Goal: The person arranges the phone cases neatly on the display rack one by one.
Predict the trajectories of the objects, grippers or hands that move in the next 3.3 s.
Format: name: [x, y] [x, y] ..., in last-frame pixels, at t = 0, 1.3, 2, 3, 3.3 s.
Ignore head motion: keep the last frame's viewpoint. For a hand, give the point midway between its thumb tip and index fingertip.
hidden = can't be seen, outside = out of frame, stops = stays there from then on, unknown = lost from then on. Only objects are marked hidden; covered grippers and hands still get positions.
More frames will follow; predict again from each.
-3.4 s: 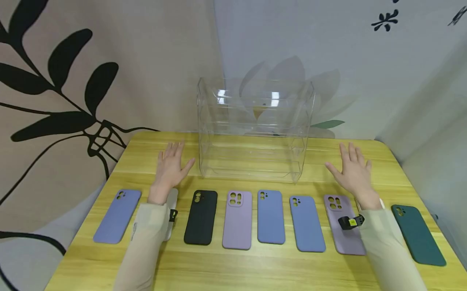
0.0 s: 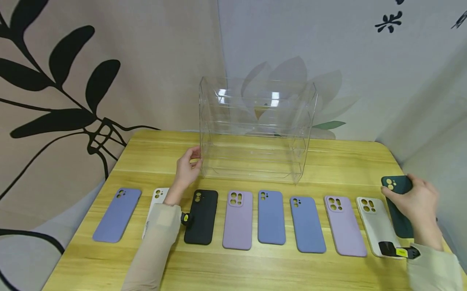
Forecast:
dark green phone case: [402, 206] [352, 160] [312, 137] [246, 100] [235, 95]
right hand: [393, 182] [347, 137] [306, 113] [242, 79] [232, 73]

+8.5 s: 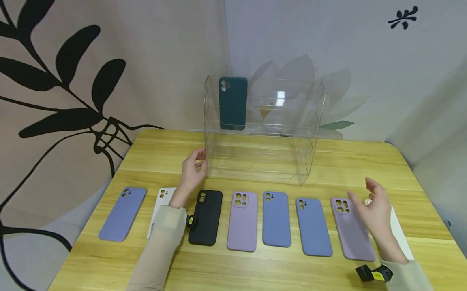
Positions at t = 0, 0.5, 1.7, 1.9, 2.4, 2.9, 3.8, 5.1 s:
white phone case: [389, 231] [389, 231] [388, 230] [389, 228] [386, 217] [381, 208] [367, 191] [330, 159]
right hand: [354, 186] [373, 201] [378, 210] [379, 208] [378, 198] [374, 189] [359, 171] [322, 141]

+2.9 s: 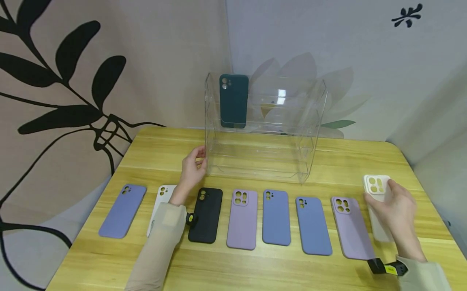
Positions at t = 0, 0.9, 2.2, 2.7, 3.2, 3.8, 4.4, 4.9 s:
white phone case: [382, 208] [368, 191] [331, 158] [308, 142] [287, 121] [273, 97] [268, 94] [267, 100]
right hand: [375, 188] [360, 170] [323, 140] [301, 123] [282, 102] [272, 75] [269, 75] [266, 80]

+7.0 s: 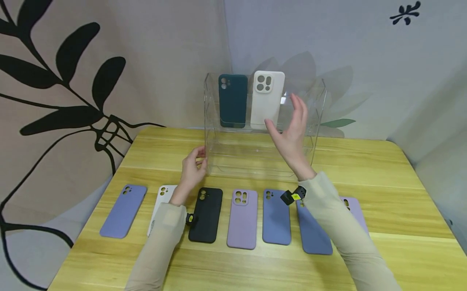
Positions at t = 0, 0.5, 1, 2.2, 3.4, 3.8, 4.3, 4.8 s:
lilac phone case: [353, 227] [353, 227] [353, 227] [353, 227] [352, 227] [353, 227] [354, 225] [354, 211]
right hand: [275, 107] [283, 121] [292, 138] [326, 184] [344, 209] [343, 210] [347, 207] [349, 194]

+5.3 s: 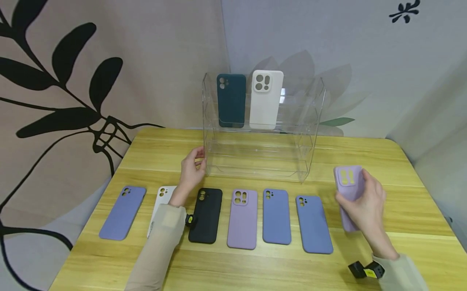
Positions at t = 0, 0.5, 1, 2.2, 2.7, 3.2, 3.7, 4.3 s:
lilac phone case: [352, 199] [344, 186] [336, 172] [314, 128] [308, 95] [304, 81] [302, 86] [301, 97]
right hand: [346, 182] [338, 171] [331, 157] [308, 114] [307, 79] [306, 64] [299, 72] [297, 85]

